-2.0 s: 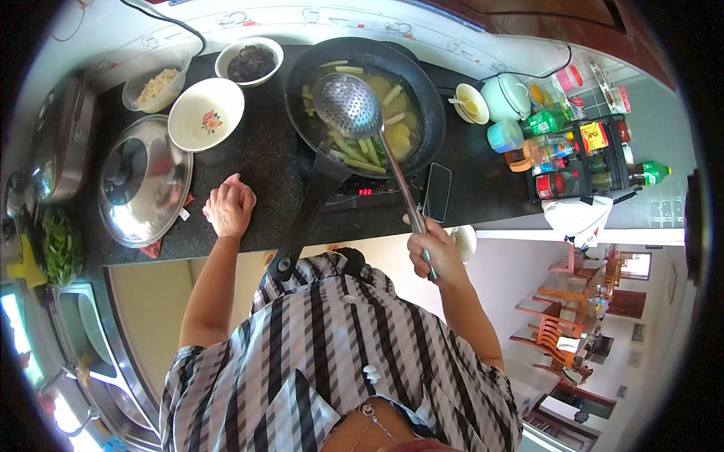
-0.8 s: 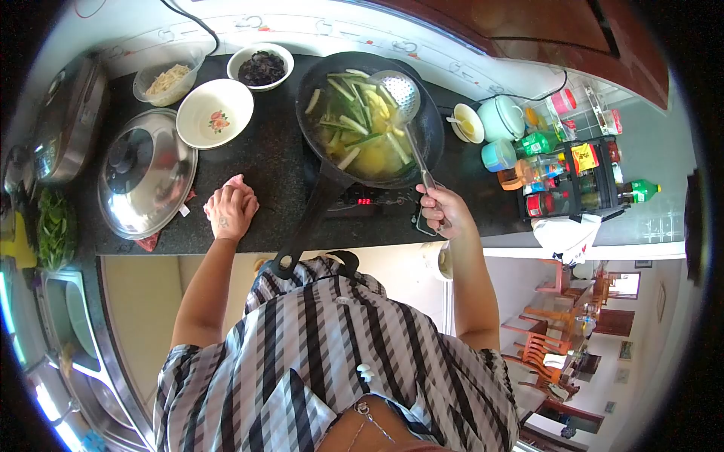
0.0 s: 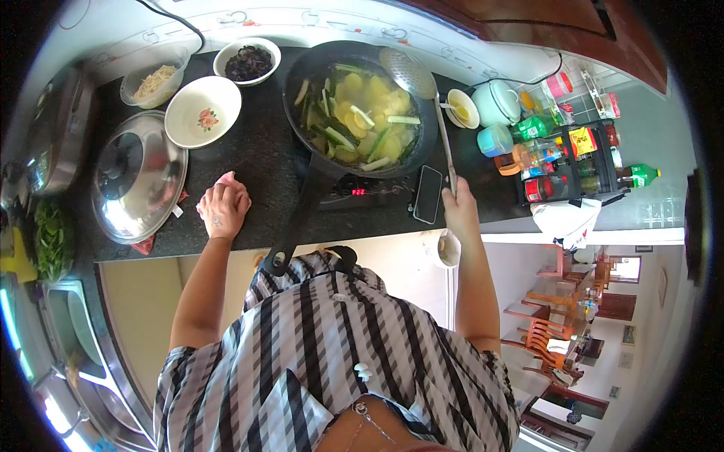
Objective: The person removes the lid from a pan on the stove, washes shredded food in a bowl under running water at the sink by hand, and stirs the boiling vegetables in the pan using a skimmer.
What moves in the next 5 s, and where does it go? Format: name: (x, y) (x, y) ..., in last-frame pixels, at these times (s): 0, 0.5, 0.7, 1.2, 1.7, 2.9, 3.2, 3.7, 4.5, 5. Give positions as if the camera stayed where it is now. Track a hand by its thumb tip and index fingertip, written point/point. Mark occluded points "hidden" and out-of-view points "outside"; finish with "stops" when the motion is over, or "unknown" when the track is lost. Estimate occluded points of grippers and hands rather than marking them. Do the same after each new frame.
metal skimmer with long handle: (436, 104) (411, 125) (394, 141) (402, 154) (403, 160) (405, 159) (404, 161) (417, 135) (394, 117) (393, 88)
left hand: (244, 196)/(234, 191) (244, 196)/(235, 192) (243, 196)/(235, 191) (246, 147)/(245, 139) (349, 112)/(356, 112) (338, 132)/(348, 124) (343, 123)/(344, 122) (247, 163)/(243, 146) (242, 196)/(240, 187) (237, 200)/(237, 192)
right hand: (444, 191)/(449, 180) (436, 193)/(428, 189) (434, 208)/(423, 205) (439, 228)/(424, 224) (435, 242)/(420, 236) (442, 243)/(424, 238) (440, 246)/(423, 240) (432, 243)/(433, 225) (417, 204)/(418, 195) (426, 168)/(433, 147)

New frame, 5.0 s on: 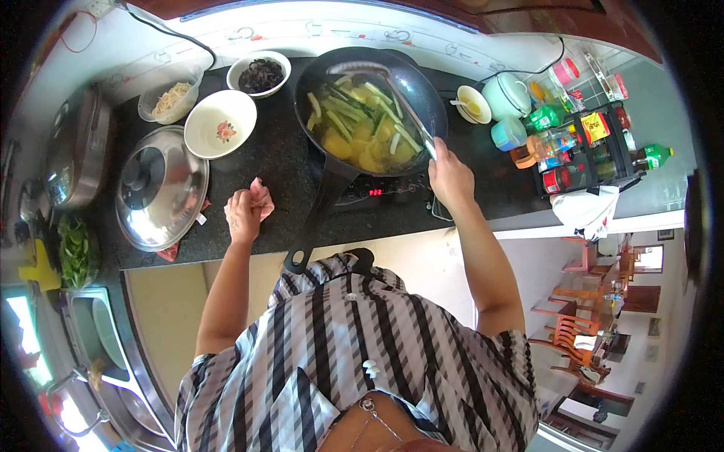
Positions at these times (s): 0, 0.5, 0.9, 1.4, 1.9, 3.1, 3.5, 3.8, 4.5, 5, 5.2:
metal skimmer with long handle: (394, 88) (418, 128) (429, 164) (404, 122) (442, 106) (384, 148) (422, 114) (422, 112) (402, 148) (383, 155) (372, 152)
left hand: (255, 206)/(254, 198) (260, 200)/(256, 197) (261, 198)/(253, 196) (260, 199)/(253, 196) (260, 198)/(254, 197) (260, 198)/(254, 197) (259, 199)/(254, 196) (259, 200)/(254, 196) (251, 189)/(246, 184) (354, 175)/(353, 178) (386, 174)/(388, 191)
right hand: (433, 164)/(439, 142) (473, 217)/(476, 189) (505, 262)/(503, 231) (453, 210)/(456, 187) (462, 179)/(460, 167) (431, 240)/(422, 227) (444, 199)/(441, 194) (435, 173)/(433, 168) (436, 212)/(421, 204) (419, 210)/(399, 204) (386, 201)/(372, 210)

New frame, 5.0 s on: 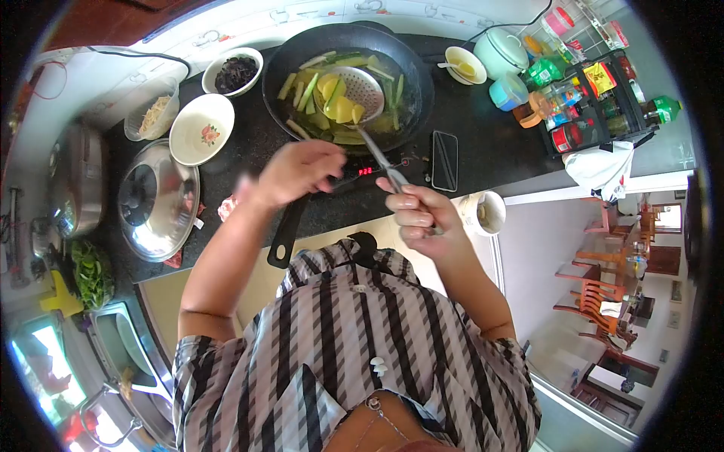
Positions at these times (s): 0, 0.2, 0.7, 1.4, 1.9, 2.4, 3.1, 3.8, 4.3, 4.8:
metal skimmer with long handle: (361, 130) (348, 129) (346, 141) (346, 146) (342, 142) (361, 106) (389, 106) (408, 100) (373, 97) (378, 83)
left hand: (335, 157)/(336, 160) (369, 151)/(375, 169) (361, 181)/(360, 178) (365, 185)/(364, 184) (366, 171)/(366, 175) (401, 167)/(405, 168) (243, 177)/(245, 179) (247, 183)/(249, 180) (241, 194)/(245, 193) (235, 203)/(239, 201)
right hand: (410, 186)/(387, 183) (368, 181)/(354, 193) (353, 124)/(366, 106) (348, 121)/(355, 116) (380, 121)/(381, 138) (399, 188)/(391, 174) (428, 208)/(421, 183) (435, 192)/(436, 169) (436, 195)/(436, 162) (431, 175)/(428, 151)

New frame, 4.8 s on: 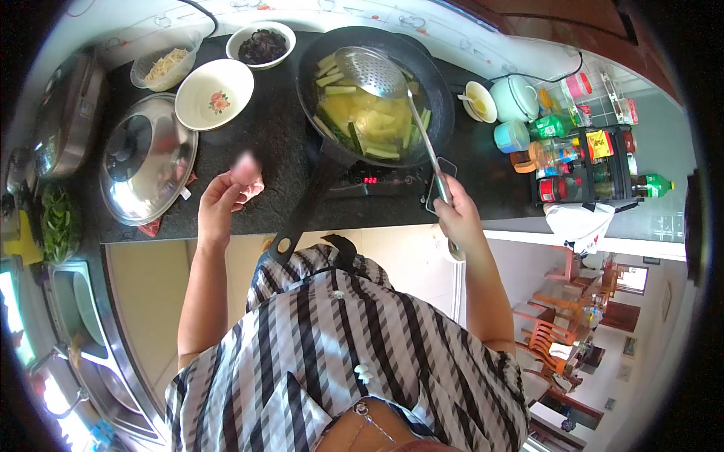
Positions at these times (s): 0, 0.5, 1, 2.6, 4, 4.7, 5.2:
metal skimmer with long handle: (411, 102) (430, 107) (436, 112) (384, 137) (399, 154) (411, 158) (423, 154)
right hand: (436, 201)/(438, 177) (441, 202)/(444, 177) (443, 191)/(444, 175) (428, 187)/(411, 184) (452, 221)/(429, 212) (461, 229)/(440, 222) (461, 223)/(444, 213)

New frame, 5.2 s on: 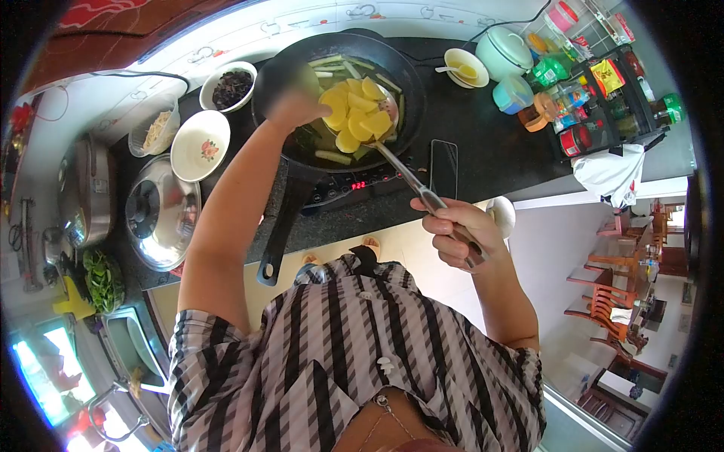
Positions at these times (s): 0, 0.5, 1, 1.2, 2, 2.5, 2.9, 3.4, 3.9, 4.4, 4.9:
metal skimmer with long handle: (380, 147) (379, 147) (380, 150) (378, 150) (370, 133) (365, 135) (359, 141) (351, 139) (358, 142) (358, 138) (338, 137)
left hand: (329, 113)/(306, 112) (320, 95)/(313, 85) (339, 139)/(343, 134) (341, 144)/(347, 132) (243, 151)/(241, 149) (257, 219)/(251, 205) (258, 218)/(253, 205) (257, 219)/(254, 205) (253, 222)/(244, 211) (256, 220)/(249, 211) (261, 215)/(252, 201)
right hand: (443, 208)/(420, 202) (432, 209)/(412, 203) (432, 207)/(405, 200) (429, 209)/(412, 204) (403, 180)/(396, 179) (413, 174)/(398, 172) (414, 178)/(395, 176) (410, 173)/(387, 170) (407, 176)/(388, 174) (418, 174)/(392, 173) (381, 186)/(354, 184)

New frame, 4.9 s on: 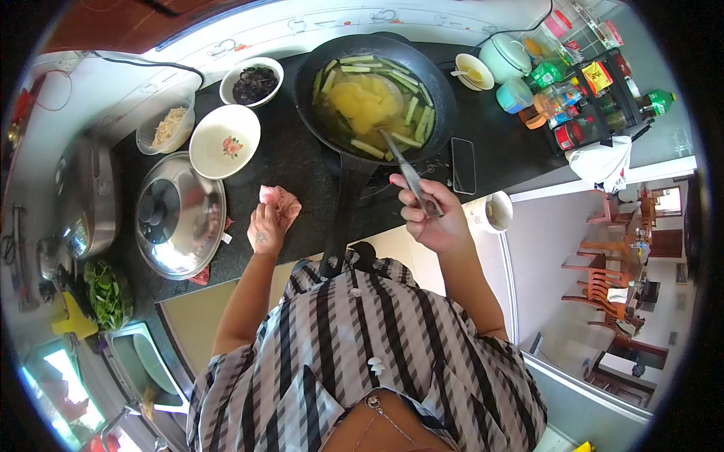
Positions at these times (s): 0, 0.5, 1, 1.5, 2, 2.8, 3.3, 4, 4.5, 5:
metal skimmer with long handle: (385, 134) (365, 134) (338, 135) (328, 130) (318, 128) (310, 131) (310, 133) (312, 132) (365, 151) (417, 125)
left hand: (283, 216)/(273, 201) (283, 213)/(274, 200) (302, 182)/(293, 161) (299, 130)/(298, 133) (290, 131)/(292, 133) (290, 132)/(295, 134) (291, 132)/(295, 135) (292, 136)/(295, 135) (374, 207)/(372, 162) (290, 209)/(287, 198)
right hand: (426, 181)/(399, 179) (366, 162)/(341, 164) (308, 150)/(281, 171) (344, 178)/(327, 186) (387, 108)/(382, 107) (344, 79)/(336, 78) (358, 81)/(349, 76) (362, 65)/(364, 64) (387, 157)/(360, 171) (430, 196)/(425, 174)

